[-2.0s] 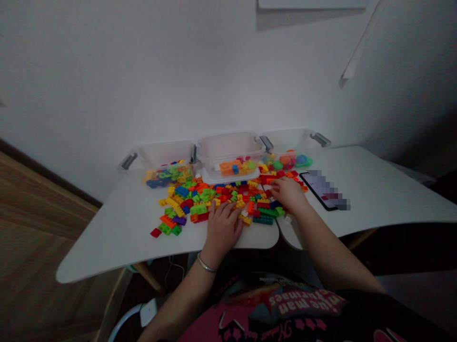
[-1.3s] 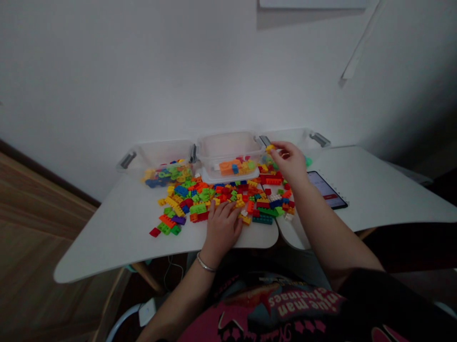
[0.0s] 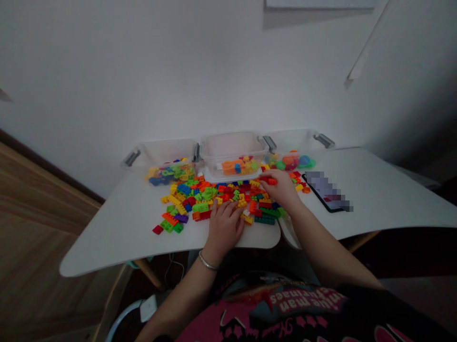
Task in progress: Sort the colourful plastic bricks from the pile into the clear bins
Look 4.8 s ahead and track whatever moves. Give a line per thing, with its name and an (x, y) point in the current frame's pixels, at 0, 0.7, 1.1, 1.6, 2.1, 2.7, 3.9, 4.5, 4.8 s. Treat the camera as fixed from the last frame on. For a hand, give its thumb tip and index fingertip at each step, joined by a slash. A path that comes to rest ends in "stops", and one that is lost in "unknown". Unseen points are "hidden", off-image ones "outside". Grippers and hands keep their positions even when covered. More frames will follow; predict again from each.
orange brick: hidden hidden (266, 189) (271, 186) (278, 156) (250, 142) hidden hidden hidden
right hand: (263, 180)/(261, 175) (265, 189)/(263, 187) (263, 190)/(264, 187) (266, 187)/(268, 184) (277, 160)/(279, 153) (251, 146)/(250, 140) (258, 192)/(259, 187) (261, 188)/(263, 185) (261, 189)/(265, 185)

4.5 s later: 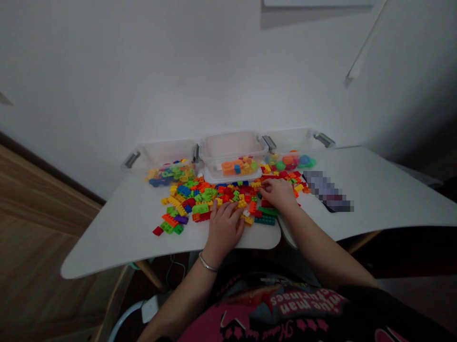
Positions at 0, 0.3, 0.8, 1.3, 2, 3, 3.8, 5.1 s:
orange brick: hidden hidden (267, 180) (263, 145) (243, 153) hidden hidden hidden
yellow brick: hidden hidden hidden hidden hidden hidden (259, 187) (249, 142)
right hand: (260, 188)/(263, 186) (260, 189)/(265, 185) (264, 184)/(265, 181) (261, 146)/(265, 146) (238, 152)/(238, 153) (260, 188)/(253, 183) (260, 188)/(259, 184) (252, 146)/(254, 142)

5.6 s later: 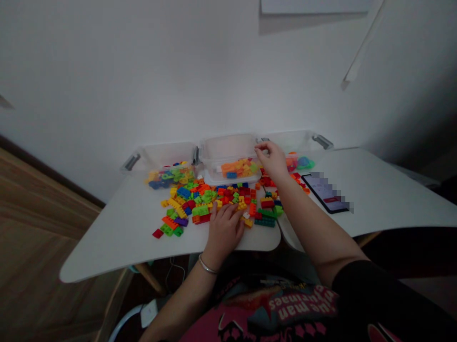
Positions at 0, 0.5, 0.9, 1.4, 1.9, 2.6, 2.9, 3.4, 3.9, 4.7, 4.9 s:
orange brick: hidden hidden hidden (259, 183) (263, 159) (232, 153) hidden hidden hidden hidden hidden
right hand: (256, 150)/(255, 150) (259, 186)/(257, 182) (258, 186)/(259, 184) (256, 184)/(258, 183) (263, 162)/(265, 157) (233, 153)/(234, 151) (235, 155)/(235, 155) (263, 166)/(262, 164) (261, 183)/(263, 179) (261, 185)/(262, 182) (261, 181)/(262, 176)

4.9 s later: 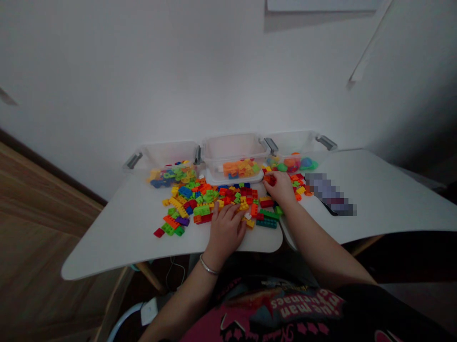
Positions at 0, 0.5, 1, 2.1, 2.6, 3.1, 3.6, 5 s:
orange brick: (268, 179) (263, 148) (234, 154) hidden hidden hidden hidden hidden
small orange brick: hidden hidden hidden hidden (259, 187) (261, 184) (266, 154) hidden
right hand: (264, 181)/(265, 177) (258, 152)/(260, 144) (231, 152)/(235, 151) (259, 195)/(252, 191) (260, 189)/(256, 184) (259, 186)/(259, 183) (267, 154)/(266, 149) (251, 159)/(246, 158)

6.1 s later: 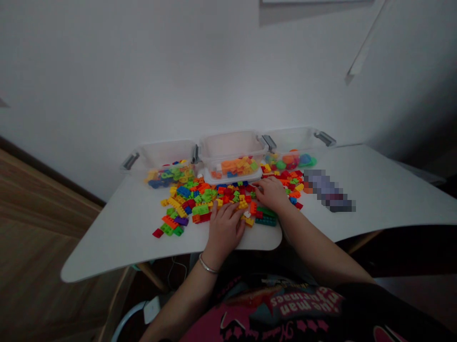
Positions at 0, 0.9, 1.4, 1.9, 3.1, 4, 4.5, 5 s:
orange brick: (256, 188) (263, 168) (240, 143) (230, 154) hidden hidden hidden hidden
long yellow brick: hidden hidden hidden hidden (264, 189) (264, 186) (269, 176) (267, 136)
right hand: (256, 189)/(253, 186) (263, 168)/(263, 164) (240, 143)/(240, 139) (229, 156)/(230, 151) (260, 195)/(263, 188) (262, 190)/(259, 183) (264, 180)/(265, 173) (260, 136)/(268, 130)

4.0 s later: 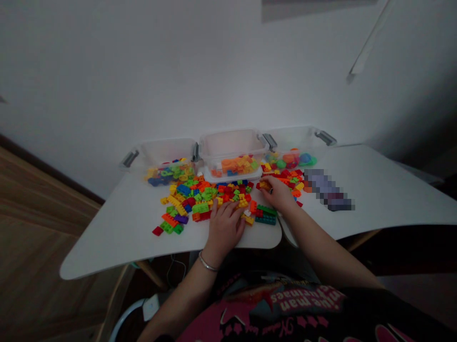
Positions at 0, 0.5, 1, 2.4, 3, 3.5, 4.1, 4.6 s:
long yellow brick: (264, 185) (270, 175) (268, 135) hidden hidden hidden hidden hidden
red brick: (260, 193) (260, 193) (260, 193) (260, 193) (258, 190) (268, 172) (242, 135) hidden
right hand: (262, 189)/(259, 182) (264, 179)/(265, 171) (261, 135)/(269, 129) (256, 192)/(254, 186) (257, 193)/(257, 189) (267, 177)/(266, 171) (241, 140)/(242, 135) (231, 150)/(233, 153)

